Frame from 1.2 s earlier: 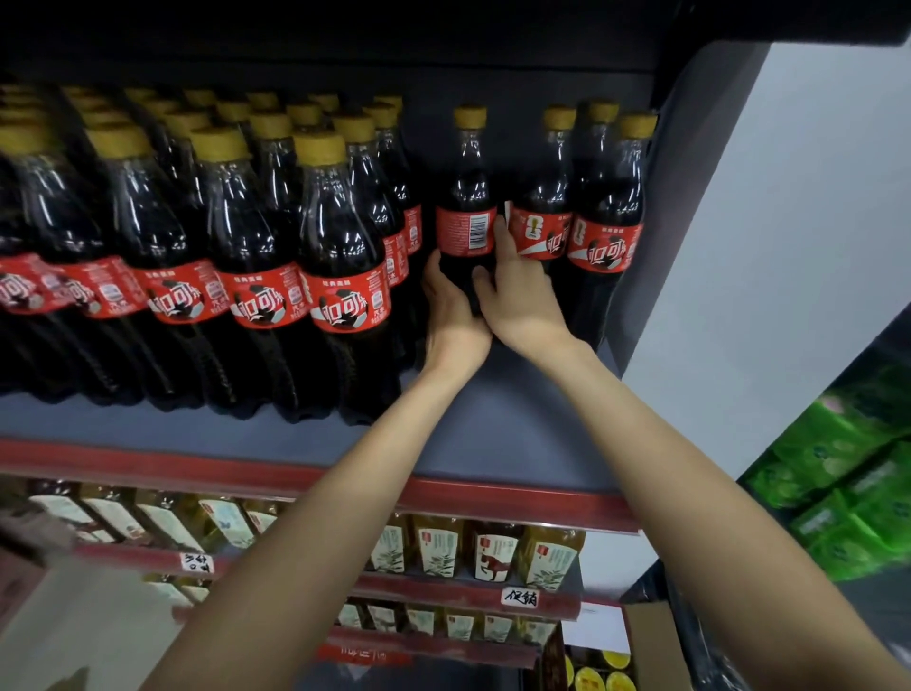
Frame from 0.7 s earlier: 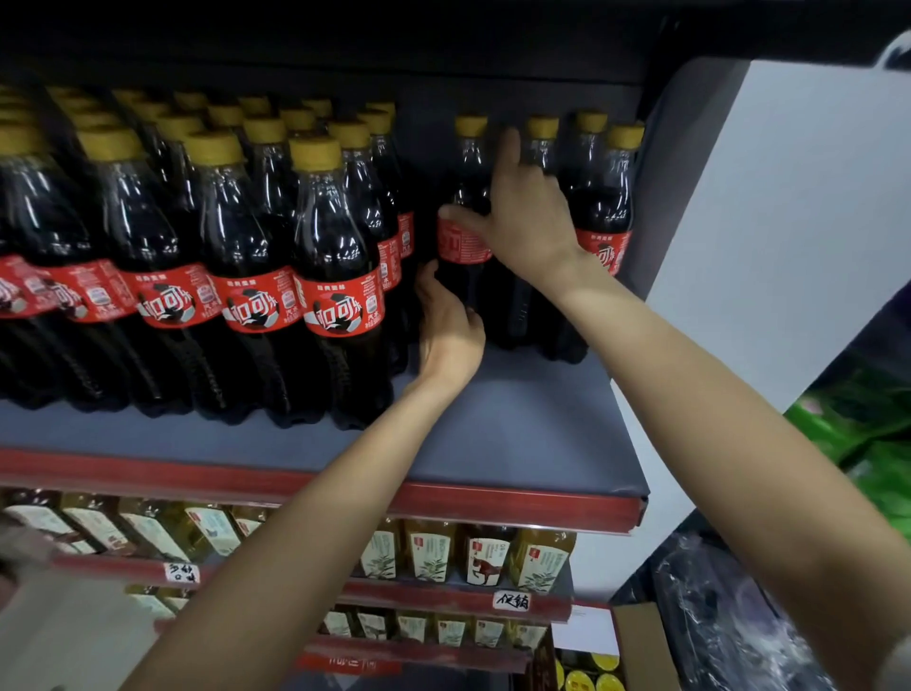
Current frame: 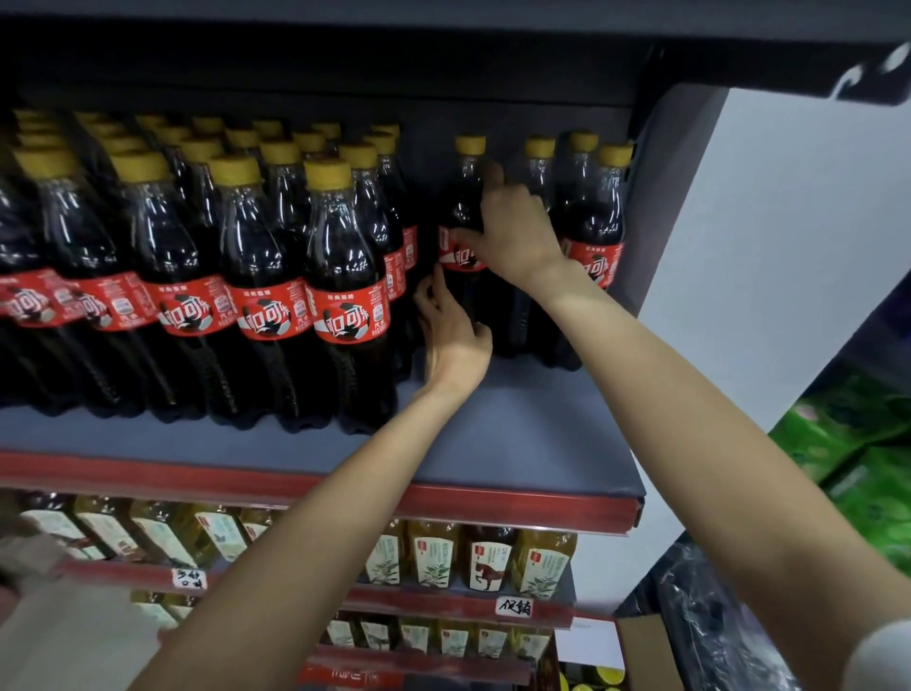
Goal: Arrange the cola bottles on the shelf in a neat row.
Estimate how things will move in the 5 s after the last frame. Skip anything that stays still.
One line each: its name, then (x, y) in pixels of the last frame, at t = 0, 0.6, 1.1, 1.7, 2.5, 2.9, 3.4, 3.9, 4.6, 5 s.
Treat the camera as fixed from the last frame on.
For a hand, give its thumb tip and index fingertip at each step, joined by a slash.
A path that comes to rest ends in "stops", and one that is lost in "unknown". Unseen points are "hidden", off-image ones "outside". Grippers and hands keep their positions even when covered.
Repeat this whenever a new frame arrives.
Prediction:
cola bottle with yellow cap and red label: (463, 246) (463, 246) (444, 231) (439, 232) (439, 232) hidden hidden hidden hidden hidden
cola bottle with yellow cap and red label: (527, 252) (527, 252) (527, 252) (527, 252) (487, 262) (444, 252) (442, 255) (444, 254) hidden hidden
cola bottle with yellow cap and red label: (591, 262) (591, 262) (591, 262) (591, 262) (591, 262) (591, 262) (591, 262) (588, 263) (454, 285) (437, 281)
left hand: (477, 324)/(433, 263) (374, 319)/(351, 267) (376, 317)/(343, 266) (505, 282)/(473, 233) (489, 306)/(482, 238) (366, 307)/(348, 253) (367, 311)/(353, 262) (555, 277)/(537, 240) (451, 340)/(432, 278) (455, 341)/(431, 281)
right hand: (456, 231)/(490, 163) (470, 307)/(450, 224) (459, 291)/(434, 224) (528, 337)/(538, 278) (477, 312)/(522, 227) (434, 305)/(489, 219) (428, 313)/(482, 219) (552, 310)/(634, 245) (439, 337)/(496, 245) (441, 332)/(479, 245)

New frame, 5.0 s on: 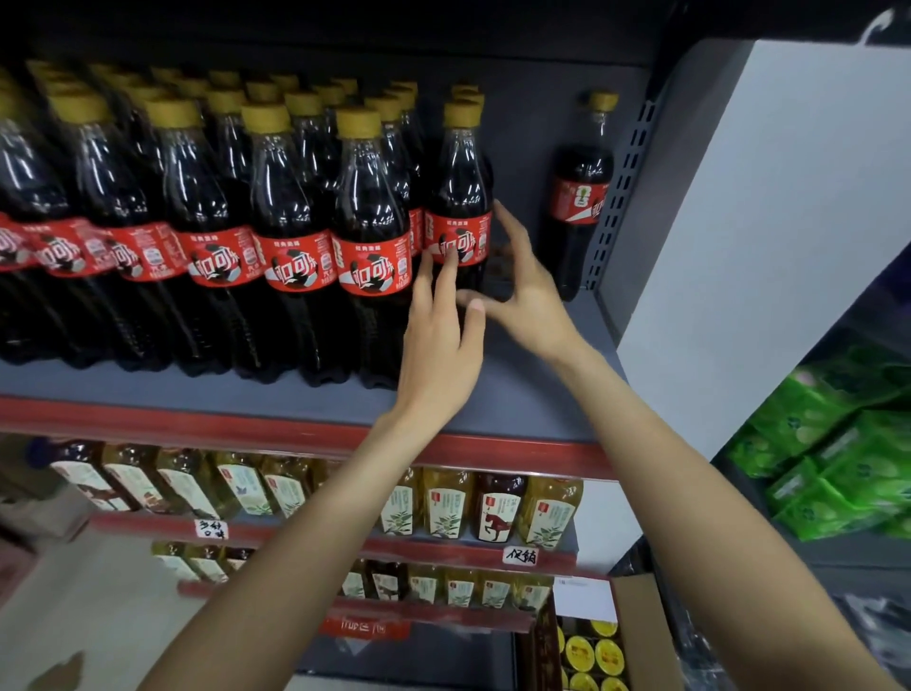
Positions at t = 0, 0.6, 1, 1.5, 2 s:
cola bottle with yellow cap and red label: (578, 201) (577, 201) (552, 248) (468, 276) (452, 270)
left hand: (474, 297)/(451, 237) (466, 320)/(464, 246) (532, 296)/(511, 235) (450, 312)/(423, 249) (435, 316)/(403, 255)
right hand: (459, 290)/(498, 204) (557, 257)/(608, 182) (515, 302)/(591, 200) (459, 340)/(514, 227) (448, 328)/(493, 223)

